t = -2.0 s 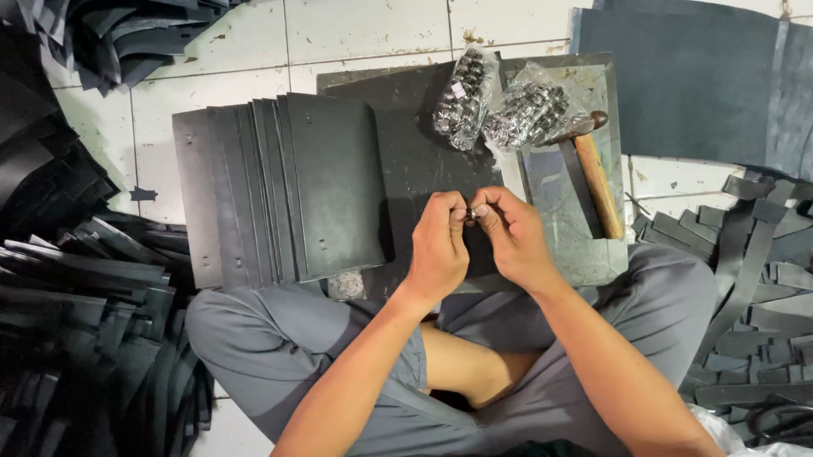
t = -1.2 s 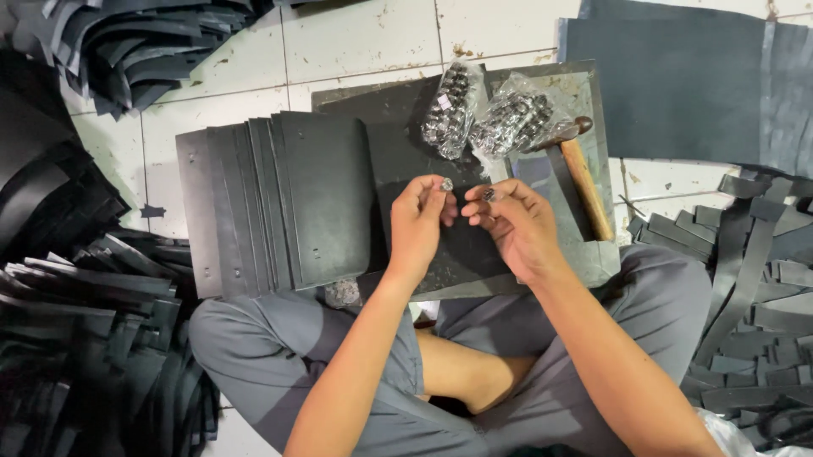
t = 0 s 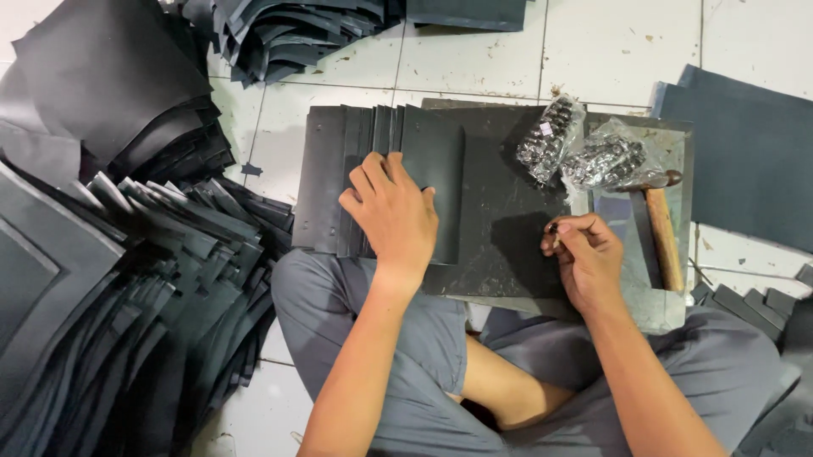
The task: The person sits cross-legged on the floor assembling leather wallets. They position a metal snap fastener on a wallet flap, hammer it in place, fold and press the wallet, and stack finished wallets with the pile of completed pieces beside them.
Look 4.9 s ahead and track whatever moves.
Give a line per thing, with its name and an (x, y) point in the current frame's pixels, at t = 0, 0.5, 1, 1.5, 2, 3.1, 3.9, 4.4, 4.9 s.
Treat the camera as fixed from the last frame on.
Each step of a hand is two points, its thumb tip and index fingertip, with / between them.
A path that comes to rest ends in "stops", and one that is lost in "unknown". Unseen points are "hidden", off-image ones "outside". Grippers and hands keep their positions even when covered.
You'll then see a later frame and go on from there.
black leather panel with blue backing: (432, 182) (450, 179) (530, 212) (536, 289) (528, 298) (536, 299) (564, 256) (586, 248) (584, 246)
pronged metal snap fastener: (554, 232) (556, 230) (566, 235) (558, 251) (549, 267) (558, 260) (575, 247) (585, 242) (583, 234)
left hand: (428, 195)/(396, 156) (433, 181)/(421, 140) (490, 217)/(496, 193) (522, 273)/(530, 248) (529, 271)/(538, 247) (532, 276)/(541, 245) (556, 267)/(568, 235) (576, 260)/(591, 227) (573, 256)/(584, 220)
right hand: (562, 226)/(564, 229) (566, 229)/(554, 214) (582, 232)/(563, 219) (609, 263)/(610, 250) (569, 262)/(567, 256) (558, 260)/(554, 263) (582, 242)/(567, 248) (595, 239)/(581, 246) (587, 235)/(596, 226)

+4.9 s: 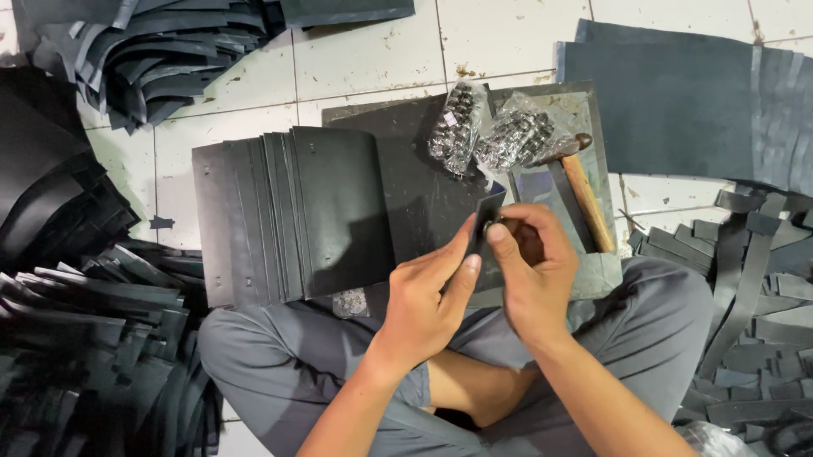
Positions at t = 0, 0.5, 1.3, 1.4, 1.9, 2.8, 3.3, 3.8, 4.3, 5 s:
black leather panel with blue backing: (483, 248) (469, 277) (476, 273) (477, 272) (478, 275) (480, 278) (485, 284) (475, 244) (489, 264) (473, 275)
pronged metal snap fastener: (489, 227) (478, 219) (478, 220) (480, 220) (485, 229) (488, 232) (495, 238) hidden hidden (490, 268)
left hand: (475, 260)/(477, 220) (463, 256)/(464, 216) (471, 265)/(467, 221) (472, 266)/(468, 223) (475, 272)/(472, 229) (476, 272)/(476, 229) (482, 278)/(486, 233) (477, 280)/(483, 235) (469, 288)/(490, 248) (474, 291)/(479, 251)
right hand: (492, 227)/(501, 215) (479, 222)/(483, 216) (488, 227)/(493, 222) (485, 229)/(492, 222) (488, 240)/(496, 237) (489, 240)/(499, 239) (493, 247)/(512, 248) (498, 253)/(506, 248) (485, 272)/(498, 200) (485, 278)/(492, 253)

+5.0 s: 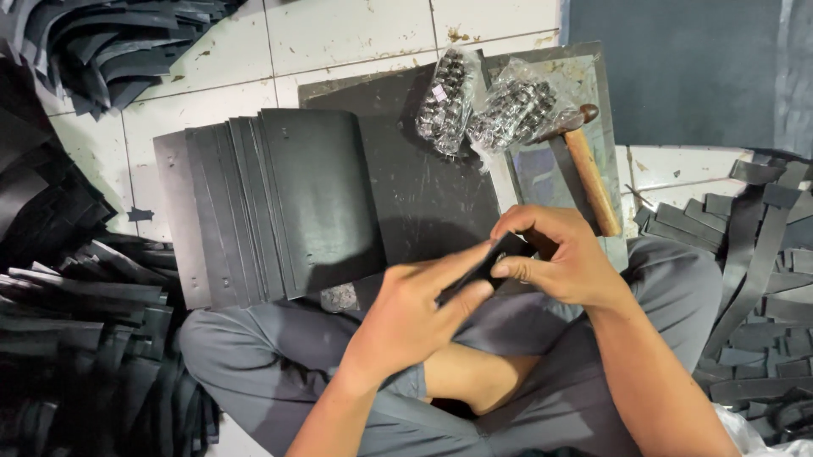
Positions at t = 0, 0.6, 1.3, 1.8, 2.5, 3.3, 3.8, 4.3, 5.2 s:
black leather panel with blue backing: (480, 273) (497, 279) (451, 271) (456, 271) (458, 270) (498, 306) (487, 286) (468, 263) (411, 181)
pronged metal snap fastener: (499, 263) hidden hidden (533, 320) (523, 319) (519, 320) (528, 316) (524, 282) (482, 235)
left hand: (482, 293)/(487, 249) (491, 292)/(489, 278) (502, 308)/(509, 309) (523, 334)/(522, 330) (492, 317)/(500, 308) (488, 324)/(493, 311) (498, 318)/(507, 309) (493, 349)/(494, 345) (465, 237)/(463, 246)
right hand: (494, 273)/(501, 246) (509, 274)/(514, 263) (516, 309)/(529, 298) (514, 339)/(549, 325) (522, 325)/(534, 321) (526, 332)/(537, 326) (526, 321)/(541, 316) (535, 272)/(544, 289) (492, 231)/(487, 233)

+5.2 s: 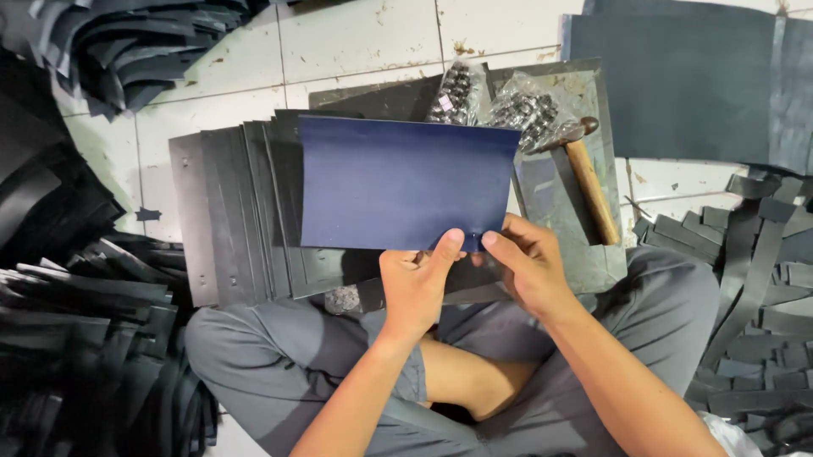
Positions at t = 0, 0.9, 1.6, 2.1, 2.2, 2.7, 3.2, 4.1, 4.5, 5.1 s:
black leather panel with blue backing: (406, 185) (404, 188) (407, 200) (412, 185) (412, 182) (415, 199) (418, 208) (424, 224) stops
wooden-handled hammer: (586, 174) (586, 174) (586, 174) (586, 174) (586, 174) (586, 174) (586, 174) (576, 161) (561, 269) (554, 264)
left hand: (458, 238)/(455, 248) (448, 244)/(446, 240) (451, 248)/(438, 228) (452, 239)/(452, 245) (451, 239)/(450, 249) (458, 279)/(444, 315) (452, 246)/(454, 211) (461, 238)/(456, 210) (470, 233)/(456, 213) (468, 230)/(453, 214)
right hand: (483, 234)/(478, 236) (471, 238)/(472, 248) (469, 242)/(473, 255) (473, 240)/(472, 251) (474, 239)/(479, 252) (484, 241)/(501, 266) (501, 224)/(525, 202) (573, 182)/(589, 159) (546, 284)/(560, 285) (546, 270)/(556, 262)

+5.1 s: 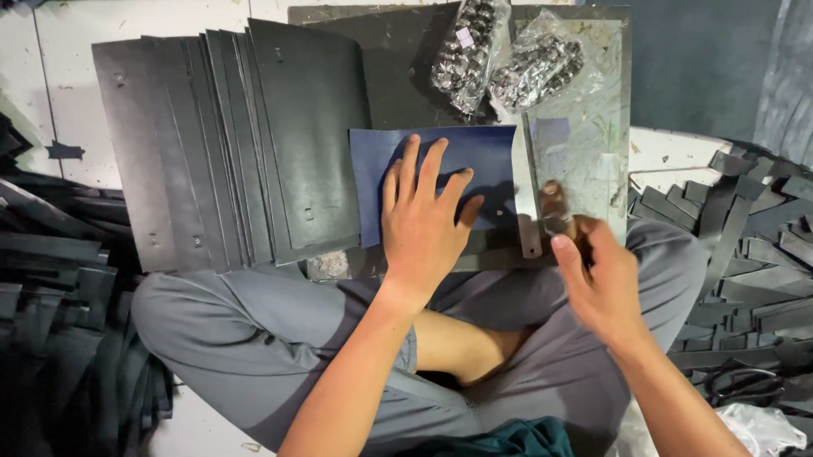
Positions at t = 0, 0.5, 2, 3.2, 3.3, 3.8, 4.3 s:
wooden-handled hammer: (567, 231) (560, 225) (551, 220) (540, 216) (540, 215) (531, 216) (519, 206)
right hand: (559, 237)/(568, 229) (533, 234)/(558, 222) (522, 229)/(541, 203) (507, 220)/(531, 202) (509, 222)/(531, 203) (499, 225)/(526, 206) (502, 217)/(530, 202)

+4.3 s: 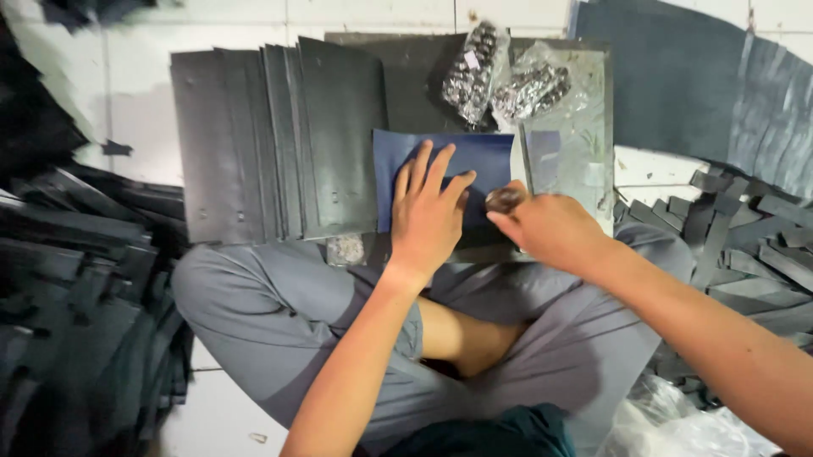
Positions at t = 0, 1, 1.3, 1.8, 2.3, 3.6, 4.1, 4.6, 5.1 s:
black leather panel with blue backing: (442, 182) (442, 182) (442, 182) (442, 182) (448, 183) (485, 233) (487, 223) stops
pronged metal snap fastener: (495, 213) (495, 213) (495, 213) (495, 213) hidden (454, 170) (449, 174) stops
wooden-handled hammer: (513, 207) (526, 212) (517, 216) (578, 166) stops
left hand: (467, 190)/(471, 174) (467, 202)/(467, 174) (462, 197)/(470, 174) (477, 218)/(480, 174) (490, 235)/(492, 214) (448, 182)/(457, 171) (453, 178)/(454, 173) (457, 181)/(456, 174) (443, 176)/(452, 166)
right hand: (499, 218)/(524, 206) (503, 220)/(525, 206) (497, 221)/(521, 208) (552, 161)/(571, 187) (532, 210)/(518, 182) (529, 198)/(520, 164) (515, 183)/(520, 173) stops

